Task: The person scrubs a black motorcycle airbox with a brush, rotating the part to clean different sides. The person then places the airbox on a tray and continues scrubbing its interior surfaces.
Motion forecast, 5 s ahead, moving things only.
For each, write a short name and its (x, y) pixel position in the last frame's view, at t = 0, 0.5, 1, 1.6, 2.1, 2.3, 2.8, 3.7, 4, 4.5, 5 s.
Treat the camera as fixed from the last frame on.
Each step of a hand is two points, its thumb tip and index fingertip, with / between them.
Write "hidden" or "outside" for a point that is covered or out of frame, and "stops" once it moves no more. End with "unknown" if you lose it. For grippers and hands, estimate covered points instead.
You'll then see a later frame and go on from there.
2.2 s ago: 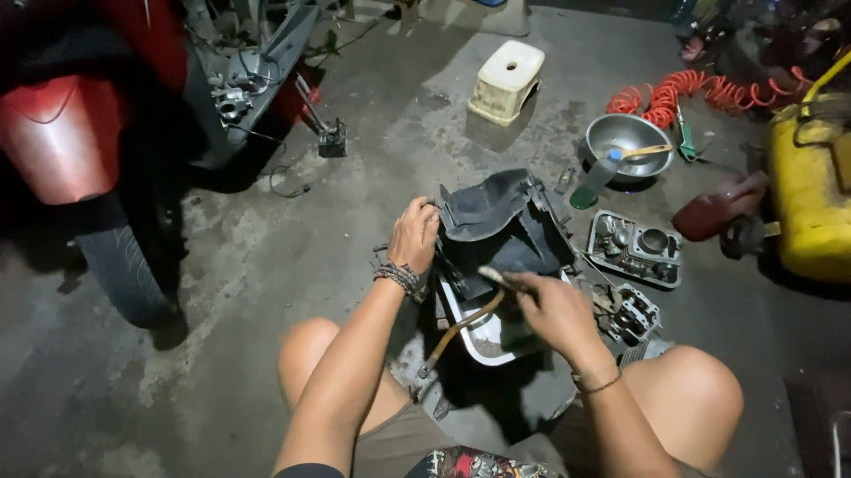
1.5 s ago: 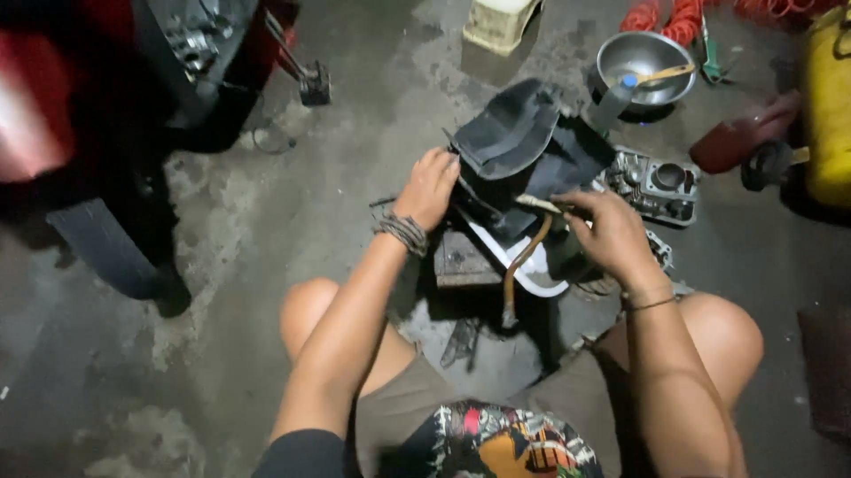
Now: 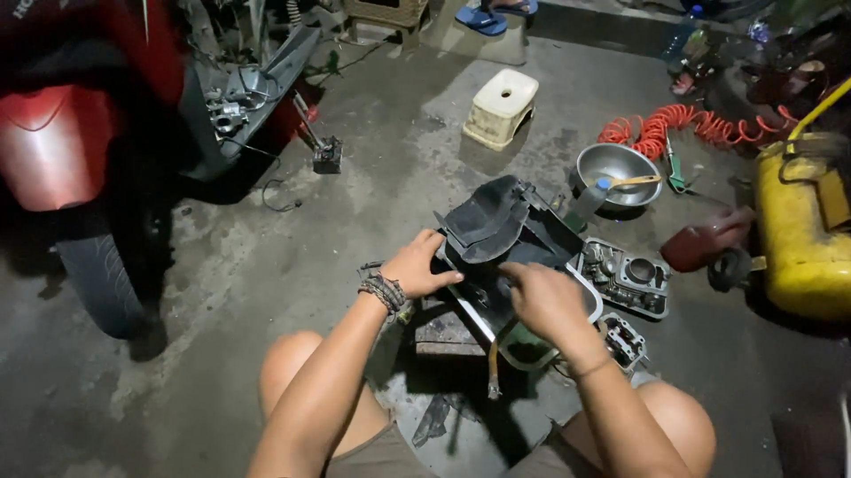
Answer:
small scrubbing brush: hidden hidden hidden (508, 287) (507, 285) (506, 285) (504, 278) hidden hidden (517, 258) (522, 255)
left hand: (463, 277)/(446, 246) (467, 277)/(446, 247) (464, 276)/(445, 244) (471, 284)/(444, 236) (477, 289)/(444, 238) stops
right hand: (516, 293)/(502, 276) (503, 310)/(489, 286) (498, 309)/(486, 285) (516, 306)/(503, 295) (507, 308)/(493, 279) (520, 314)/(505, 289) (513, 309)/(502, 285) (511, 320)/(498, 295) (505, 309)/(489, 281) (527, 299)/(517, 263) (534, 283)/(518, 256)

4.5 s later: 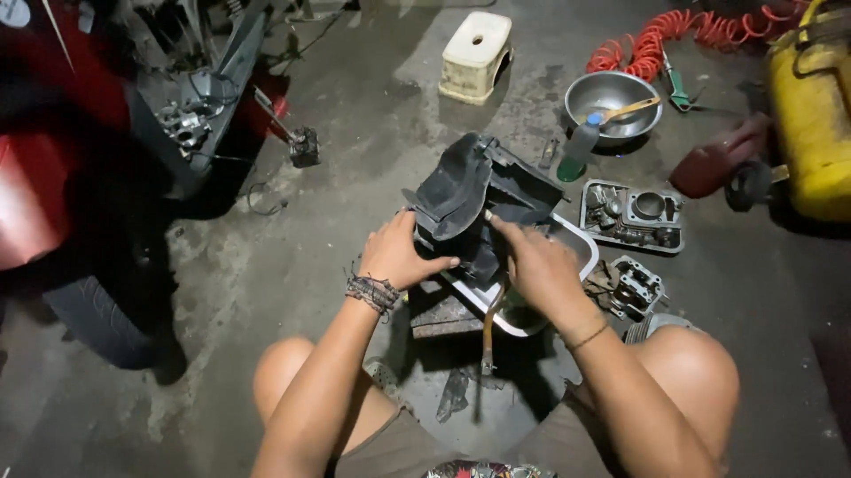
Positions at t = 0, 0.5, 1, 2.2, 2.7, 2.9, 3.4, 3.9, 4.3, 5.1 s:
black plastic motorcycle airbox: (481, 210) (482, 202) (478, 203) (483, 201) (482, 202) (483, 202) (482, 196) (486, 205) (475, 217) (462, 211)
small scrubbing brush: (495, 222) (495, 219) (510, 221) hidden hidden (499, 245) (487, 259) (531, 225) (516, 218) (458, 201)
left hand: (458, 261)/(417, 233) (457, 261)/(419, 233) (455, 260)/(419, 229) (460, 263)/(419, 234) (457, 265)/(420, 230) (459, 264)/(422, 229) (455, 257)/(422, 232) (438, 224)/(431, 222) (445, 184)/(431, 194) (411, 181)/(408, 194)
right hand: (512, 263)/(497, 228) (513, 247)/(493, 220) (529, 237)/(510, 216) (491, 277)/(476, 255) (498, 281)/(481, 266) (522, 271)/(504, 254) (508, 283)/(488, 264) (553, 250)/(539, 227) (535, 235)/(520, 213) (488, 210)/(473, 206)

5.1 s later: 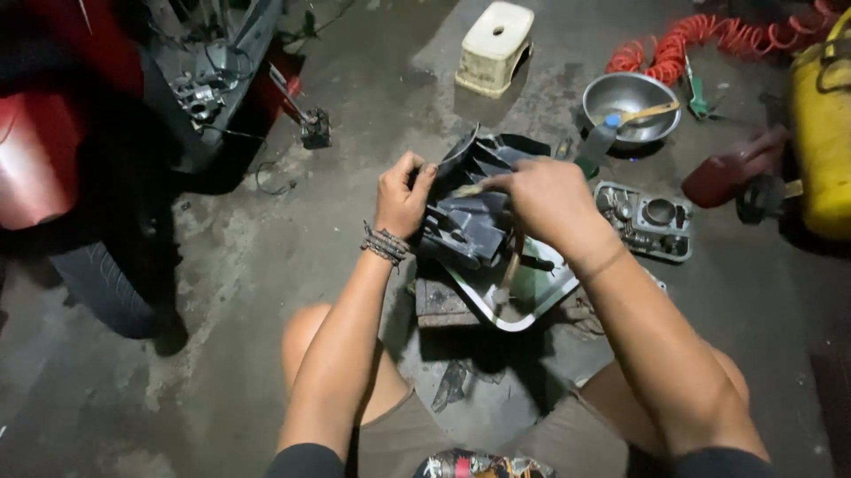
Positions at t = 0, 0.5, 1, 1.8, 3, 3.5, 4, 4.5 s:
black plastic motorcycle airbox: (479, 199) (475, 200) (470, 199) (485, 199) (491, 211) (488, 212) (489, 216) (488, 221)
small scrubbing brush: (476, 189) (474, 188) (493, 188) (461, 224) (501, 192) (510, 186) (520, 181) (518, 192)
left hand: (430, 165)/(426, 179) (430, 165)/(425, 177) (436, 166)/(429, 181) (440, 175)/(431, 187) (449, 177)/(435, 189) stops
right hand: (505, 200)/(490, 195) (504, 199)/(492, 196) (516, 192)/(516, 195) (494, 245)/(480, 236) (525, 216)/(516, 201) (531, 211)/(523, 196) (534, 187)/(533, 183) (541, 201)/(535, 193)

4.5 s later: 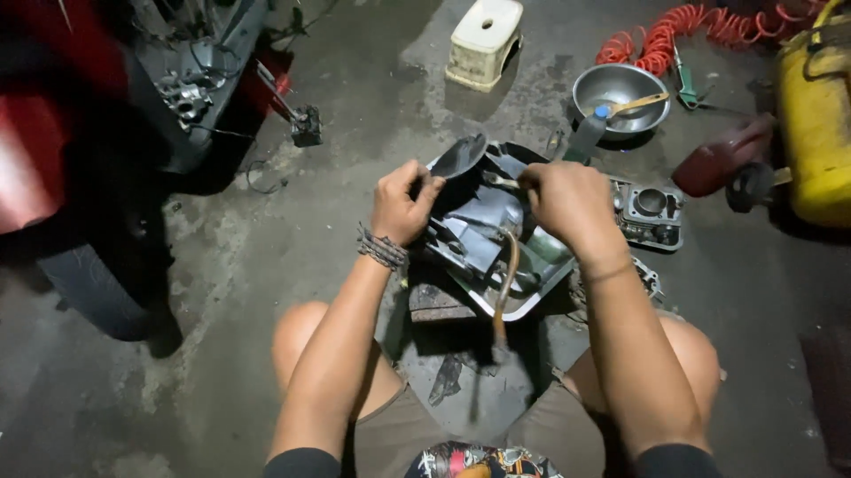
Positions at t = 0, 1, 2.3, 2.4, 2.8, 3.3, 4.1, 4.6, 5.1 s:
small scrubbing brush: (508, 183) (521, 166) (533, 167) (528, 158) (533, 163) (527, 156) (519, 161) (525, 174) (510, 154)
right hand: (531, 191)/(525, 184) (546, 189)/(541, 175) (549, 192)/(549, 176) (550, 184)/(550, 166) (559, 186)/(557, 169) (549, 194)/(544, 170) (540, 200)/(532, 174) (549, 200)/(541, 175) (537, 195)/(521, 166)

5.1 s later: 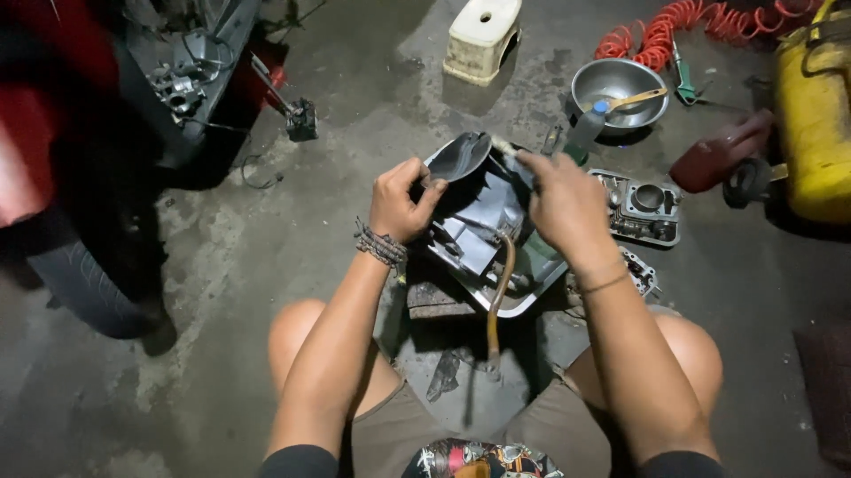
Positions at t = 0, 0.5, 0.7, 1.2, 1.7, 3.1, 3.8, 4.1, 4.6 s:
black plastic motorcycle airbox: (476, 207) (474, 203) (474, 197) (478, 202) (480, 199) (475, 179) stops
small scrubbing brush: (511, 151) (519, 178) (549, 171) (550, 180) (491, 227) (478, 231) (490, 238) (487, 232) (493, 228)
left hand: (444, 179)/(423, 186) (434, 171)/(414, 184) (429, 171)/(410, 184) (437, 172)/(416, 185) (440, 173)/(417, 184) (433, 157)/(416, 174) (438, 161)/(421, 177) stops
right hand: (537, 193)/(521, 164) (544, 210)/(534, 191) (580, 200)/(563, 180) (581, 201)/(562, 183) (530, 229)/(528, 218) (515, 245)/(518, 231) (532, 250)/(506, 247) (528, 236)/(512, 233) (536, 229)/(516, 223)

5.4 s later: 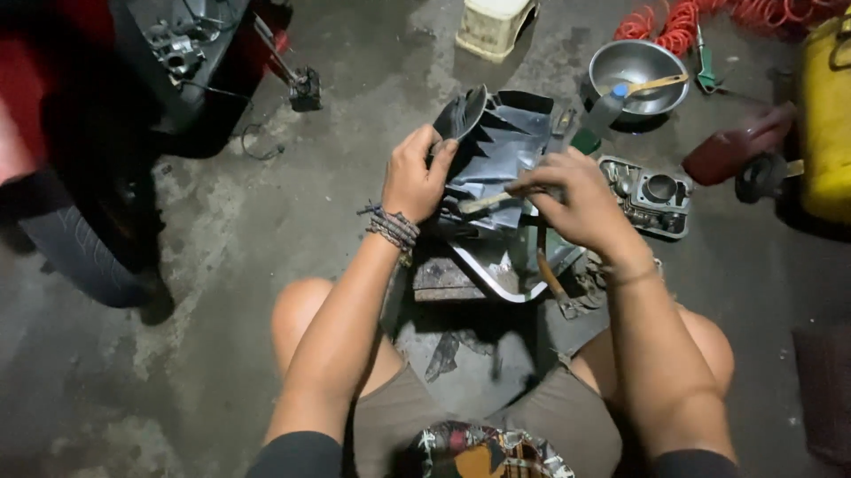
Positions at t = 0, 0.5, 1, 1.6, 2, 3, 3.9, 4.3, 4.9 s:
small scrubbing brush: (492, 200) (503, 190) (492, 180) (584, 159) (569, 159) (580, 199) (557, 196) stops
right hand: (532, 195)/(523, 195) (532, 174)/(525, 166) (519, 170)/(519, 168) (608, 161)/(604, 152) (600, 158)/(598, 151) (609, 211)/(613, 195) (588, 236)/(557, 205) (595, 223)/(570, 200) (593, 230)/(564, 211)

